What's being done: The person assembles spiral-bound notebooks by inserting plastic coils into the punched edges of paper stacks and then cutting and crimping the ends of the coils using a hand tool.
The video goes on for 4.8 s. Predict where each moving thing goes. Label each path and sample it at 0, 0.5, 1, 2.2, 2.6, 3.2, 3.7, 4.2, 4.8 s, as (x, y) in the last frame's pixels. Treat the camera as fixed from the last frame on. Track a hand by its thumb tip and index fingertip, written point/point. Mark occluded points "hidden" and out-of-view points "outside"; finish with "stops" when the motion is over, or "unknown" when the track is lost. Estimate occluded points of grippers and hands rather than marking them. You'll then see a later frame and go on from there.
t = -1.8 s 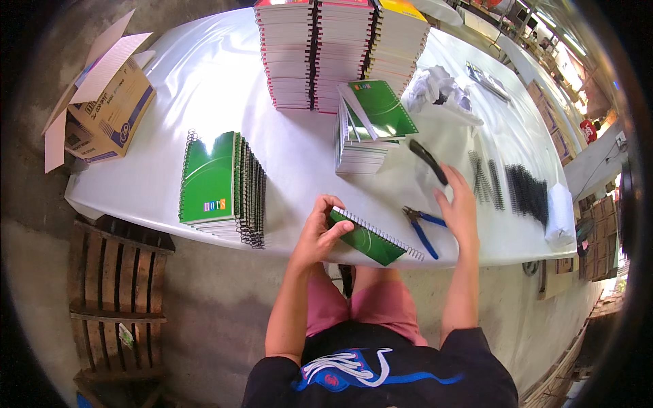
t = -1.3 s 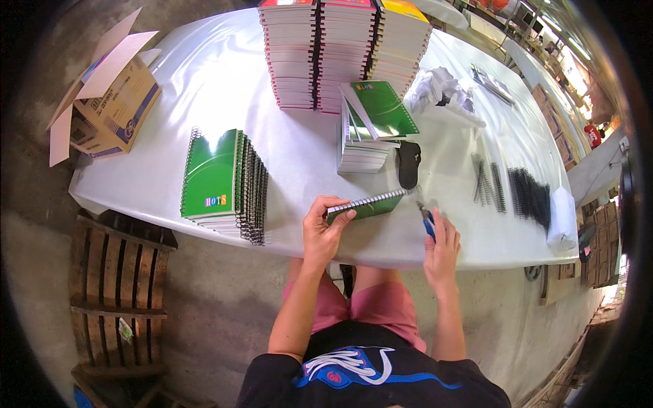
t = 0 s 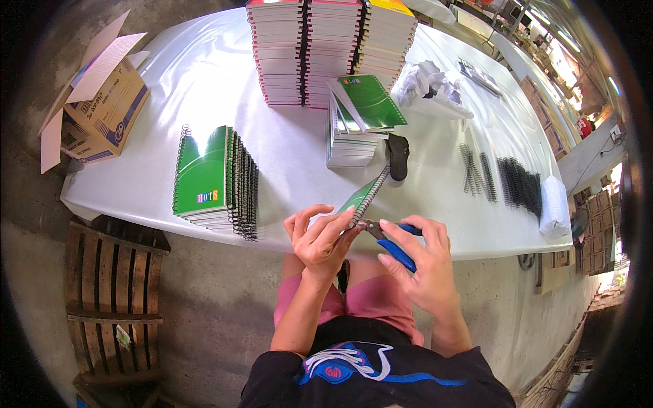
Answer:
blue-handled cutting pliers: (390, 240) (387, 253) (417, 212) stops
green notebook: (362, 199) (355, 198) (275, 237) (202, 168) stops
green notebook: (372, 102) (372, 102) (372, 102) (371, 101) (368, 104) (357, 229) (340, 224) (337, 217) (344, 217)
left hand: (359, 226)/(352, 208) (351, 218)/(338, 212) (251, 257)/(196, 227) (189, 269)/(147, 248) (318, 220)/(270, 183) (381, 226)/(350, 213) (369, 223)/(343, 217) (370, 219)/(345, 206) (373, 230)/(349, 202)
right hand: (384, 259)/(385, 225) (383, 268)/(378, 236) (329, 228)/(395, 133) (385, 107)/(399, 108) (385, 119)/(399, 94) (463, 168)/(479, 151) (485, 164)/(482, 139) (387, 218)/(382, 206) (392, 212)/(388, 198)

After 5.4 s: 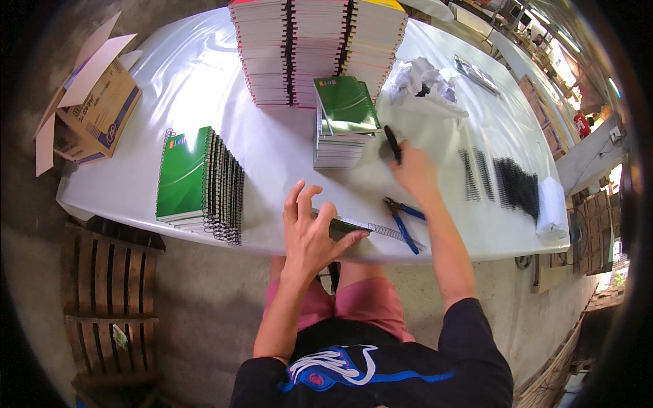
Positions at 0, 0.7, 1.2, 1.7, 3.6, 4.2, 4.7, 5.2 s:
black rubber sole piece: (393, 145) (392, 230) (366, 201) (367, 203) (427, 172) stops
green notebook: (337, 225) (339, 225) (336, 220) (341, 222) (305, 201) (180, 166) (186, 171) (180, 172)
green notebook: (345, 104) (345, 104) (345, 104) (345, 104) (345, 104) (345, 104) (345, 104) (362, 100)
black spiral coil: (393, 235) (381, 232) (372, 230) (361, 225) (299, 195) (156, 173) stops
left hand: (360, 233)/(331, 216) (362, 234)/(332, 217) (358, 232)/(324, 201) (355, 231)/(309, 194) (281, 226)/(251, 225) (162, 196)/(151, 192) (158, 198)/(155, 181) (212, 280)/(171, 266)
right hand: (391, 162)/(402, 146) (387, 225)/(381, 220) (373, 204)/(361, 197) (360, 213)/(345, 200) (394, 226)/(398, 206) (203, 136)/(198, 111) (364, 102)/(388, 88) (376, 112)/(404, 80)

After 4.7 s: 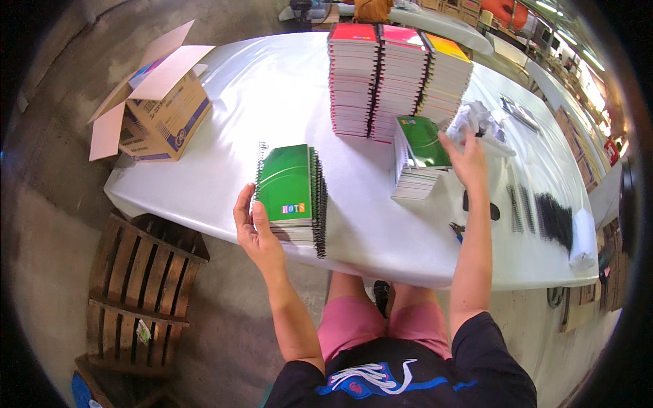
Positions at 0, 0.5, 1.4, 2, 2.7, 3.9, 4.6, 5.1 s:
black rubber sole piece: (484, 207) (484, 207) (484, 207) (484, 207) (484, 207) (478, 205) (441, 255) (448, 223)
green notebook: (424, 142) (436, 140) (418, 241) (414, 239) (413, 238) (423, 243) (415, 246) (426, 233)
black spiral coil: hidden hidden hidden (460, 239) (454, 245) (457, 258) (463, 268) (447, 240)
left hand: (251, 203)/(247, 188) (341, 273)/(310, 257) (434, 244)/(418, 234) (432, 247)/(421, 232) (434, 249)/(423, 233) (430, 253)/(413, 234) (427, 258)/(410, 241) (433, 248)/(412, 221)
right hand: (435, 141)/(453, 130) (442, 150)/(465, 123) (522, 211)/(529, 188) (452, 245)/(448, 230) (448, 252)/(444, 239) (488, 218)/(482, 201) (447, 246)/(444, 238) (445, 235)/(439, 225)

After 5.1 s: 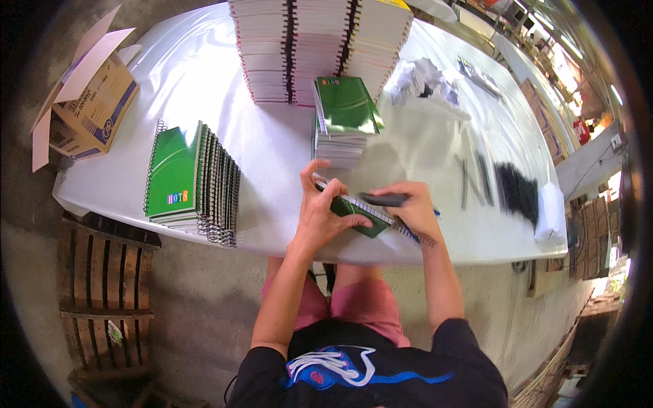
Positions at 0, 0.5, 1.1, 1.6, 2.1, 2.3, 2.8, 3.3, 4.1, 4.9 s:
blue-handled cutting pliers: (416, 222) (416, 222) (416, 222) (416, 222) (416, 222) (416, 222) (416, 222) (397, 230) (361, 243) (357, 261)
black rubber sole piece: (385, 199) (387, 207) (429, 166) (399, 199) (422, 221) (400, 215) (369, 213) (368, 185) (421, 162) (421, 162)
green notebook: (355, 212) (356, 214) (356, 217) (351, 221) (351, 230) (356, 231) (354, 236) (352, 235) (333, 195) (326, 188)
black spiral coil: (386, 217) (384, 222) (360, 206) (354, 210) (360, 221) (382, 237) (365, 235) (360, 231) (342, 195) (342, 188)
left hand: (369, 226)/(342, 196) (366, 223)/(327, 184) (355, 219)/(326, 197) (352, 220)/(326, 202) (346, 223)/(326, 204) (349, 228)/(329, 202) (348, 232)/(326, 203) (346, 229)/(322, 205) (330, 224)/(320, 217) (333, 224)/(324, 221)
right hand: (383, 212)/(374, 200) (375, 205)/(365, 192) (413, 202)/(418, 178) (388, 234)/(400, 214) (406, 240)/(409, 223) (387, 218)/(381, 208) (366, 222)/(360, 210) (386, 190)/(381, 178) (356, 260)/(354, 232) (356, 269)/(352, 243)

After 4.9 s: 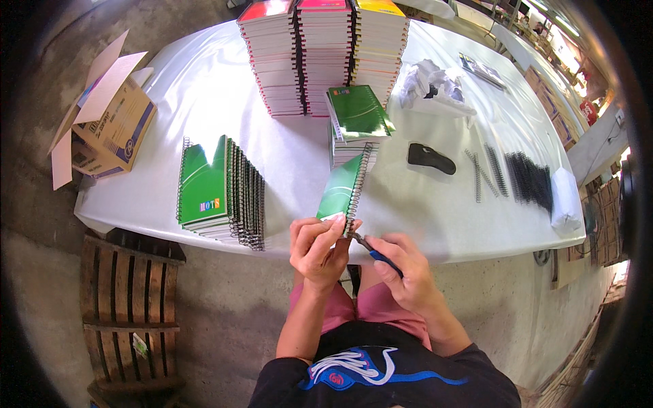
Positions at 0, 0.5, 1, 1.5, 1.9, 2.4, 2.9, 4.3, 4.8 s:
blue-handled cutting pliers: (377, 254) (425, 215) (432, 210) stops
green notebook: (344, 190) (338, 208) (244, 145) (205, 177) (214, 174) (205, 181) stops
green notebook: (359, 112) (359, 112) (359, 112) (359, 112) (359, 112) (359, 112) (366, 102) (350, 230) (354, 226)
black spiral coil: (358, 189) (339, 188) (219, 147) (238, 173) (245, 175) (229, 177) stops
black spiral coil: hidden hidden hidden hidden hidden hidden hidden (435, 137) (411, 222)
left hand: (353, 224)/(344, 220) (301, 223)/(272, 211) (168, 240)/(149, 223) (170, 223)/(179, 191) (175, 221)/(186, 191) (233, 354)/(195, 324) (369, 164)/(353, 137) (385, 229)/(361, 225) (391, 229)/(366, 224)
right hand: (377, 264)/(372, 240) (421, 226)/(431, 205) (263, 89)/(264, 57) (195, 154)/(171, 141) (223, 133)/(222, 122) (372, 122)/(389, 118) (377, 118)/(389, 106) (422, 120)/(412, 105) (401, 229)/(398, 215)

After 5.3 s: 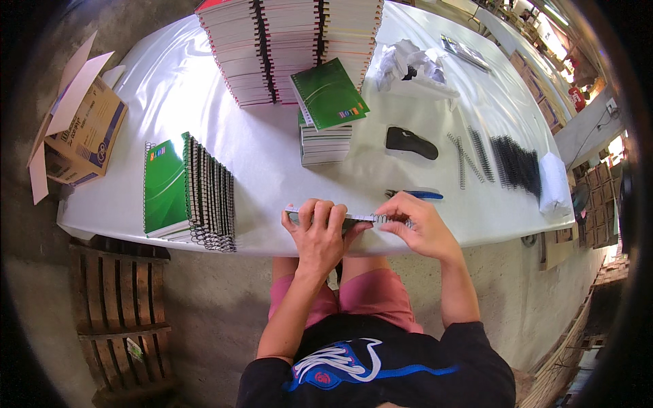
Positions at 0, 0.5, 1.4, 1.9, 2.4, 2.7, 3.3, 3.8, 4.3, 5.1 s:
blue-handled cutting pliers: (411, 196) (411, 196) (411, 196) (411, 196) (411, 196) (402, 205) (332, 240) (387, 206) (387, 210) (386, 220)
black rubber sole piece: (411, 143) (407, 146) (358, 198) (359, 206) (389, 155) (425, 156) stops
green notebook: (332, 219) (342, 222) (336, 215) (340, 215) (348, 217) (333, 198) (315, 186) (296, 201) (123, 218) (172, 181)
black spiral coil: (392, 220) (398, 229) (374, 218) (363, 216) (356, 210) (338, 189) (322, 184) (297, 195) (99, 197) (151, 176)
left hand: (367, 224)/(341, 214) (365, 227)/(333, 214) (357, 224)/(321, 202) (357, 224)/(302, 192) (342, 208)/(313, 194) (323, 207)/(314, 200) (311, 217)/(304, 200) (289, 222)/(245, 216) (111, 267)/(95, 257) (141, 216)/(147, 187)
right hand: (383, 222)/(373, 205) (421, 161)/(413, 147) (378, 204)/(363, 195) (354, 204)/(337, 194) (414, 171)/(401, 152) (412, 205)/(415, 182) (336, 255)/(330, 228) (387, 217)/(388, 194) (170, 165)/(161, 43) (169, 128)/(169, 129)

